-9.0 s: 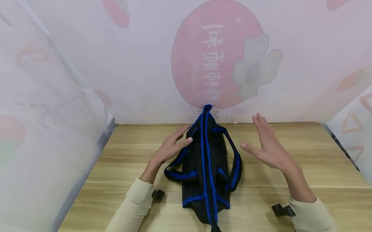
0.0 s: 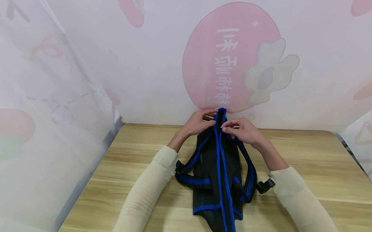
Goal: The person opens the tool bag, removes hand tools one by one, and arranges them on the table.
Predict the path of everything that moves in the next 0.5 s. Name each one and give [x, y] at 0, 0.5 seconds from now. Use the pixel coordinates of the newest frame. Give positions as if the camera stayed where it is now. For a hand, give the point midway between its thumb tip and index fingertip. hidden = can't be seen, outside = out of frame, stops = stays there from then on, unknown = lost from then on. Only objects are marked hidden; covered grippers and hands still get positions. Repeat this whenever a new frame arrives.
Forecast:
right hand: [215, 128] [216, 138]

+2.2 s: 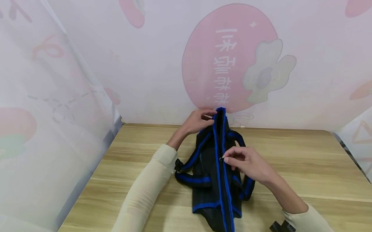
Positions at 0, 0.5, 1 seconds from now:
right hand: [217, 159] [219, 170] [222, 190]

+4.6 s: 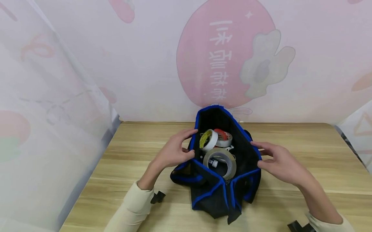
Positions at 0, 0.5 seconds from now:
left hand: [189, 140] [177, 142]
right hand: [245, 151] [254, 155]

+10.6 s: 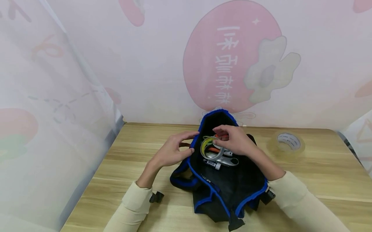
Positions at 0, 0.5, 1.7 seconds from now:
white tape roll with yellow core: [212, 148] [212, 148] [229, 138]
right hand: [207, 136] [209, 141] [228, 130]

